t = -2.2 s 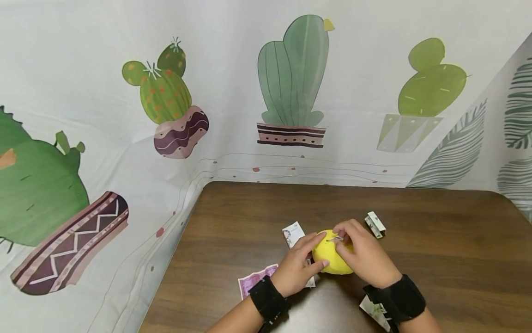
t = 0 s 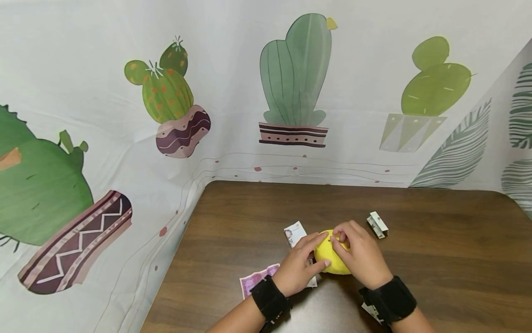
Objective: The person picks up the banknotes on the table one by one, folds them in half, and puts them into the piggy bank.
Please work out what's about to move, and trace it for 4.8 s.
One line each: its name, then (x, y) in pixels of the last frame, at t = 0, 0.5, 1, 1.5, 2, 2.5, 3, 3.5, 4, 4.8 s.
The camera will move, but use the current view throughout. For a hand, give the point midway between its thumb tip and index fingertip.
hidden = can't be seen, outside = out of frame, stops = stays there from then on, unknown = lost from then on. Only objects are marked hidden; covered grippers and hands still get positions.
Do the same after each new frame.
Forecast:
purple banknote: (258, 278) (258, 278) (258, 278) (258, 278) (258, 278) (258, 278) (271, 282) (272, 281) (269, 282) (262, 291)
left hand: (325, 246) (325, 246) (324, 245) (315, 238) (300, 238) (276, 254) (272, 274) (269, 278) (268, 278) (267, 271)

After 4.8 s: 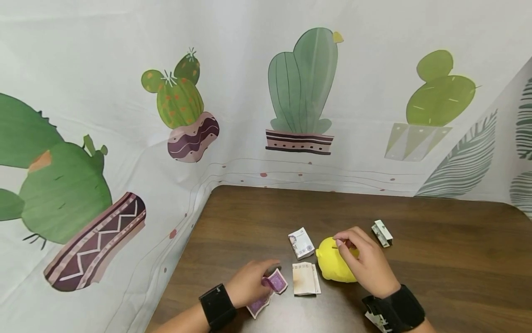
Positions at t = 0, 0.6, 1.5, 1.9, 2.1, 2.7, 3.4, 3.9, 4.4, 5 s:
purple banknote: (268, 291) (275, 267) (303, 246) (314, 240) (316, 236) (317, 233) (321, 235) (321, 238) stops
left hand: (271, 275) (274, 259) (298, 237) (304, 231) (305, 227) (307, 226) (312, 231) (313, 232) (311, 231) (315, 234)

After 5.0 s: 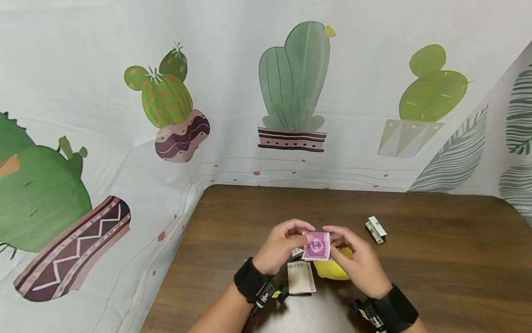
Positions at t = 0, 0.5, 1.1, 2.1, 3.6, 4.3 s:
left hand: (309, 234) (307, 231) (308, 230) (316, 242) stops

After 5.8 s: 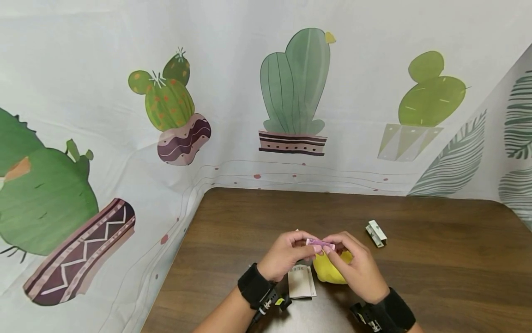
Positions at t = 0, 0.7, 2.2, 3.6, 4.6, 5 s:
purple banknote: (321, 244) (322, 245) (328, 243) (341, 244) (339, 246) (338, 247)
right hand: (320, 246) (319, 246) (324, 243) (333, 246) (329, 248) (328, 244)

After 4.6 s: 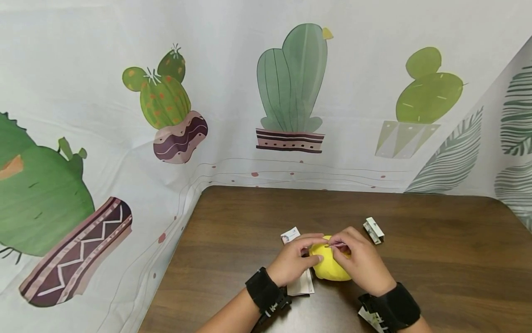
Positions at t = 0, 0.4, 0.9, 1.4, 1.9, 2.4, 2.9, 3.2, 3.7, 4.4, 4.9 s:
right hand: (327, 246) (325, 242) (324, 239) (325, 241) (331, 249) (332, 254) (332, 257) (332, 257) (335, 256) (350, 256) (356, 273)

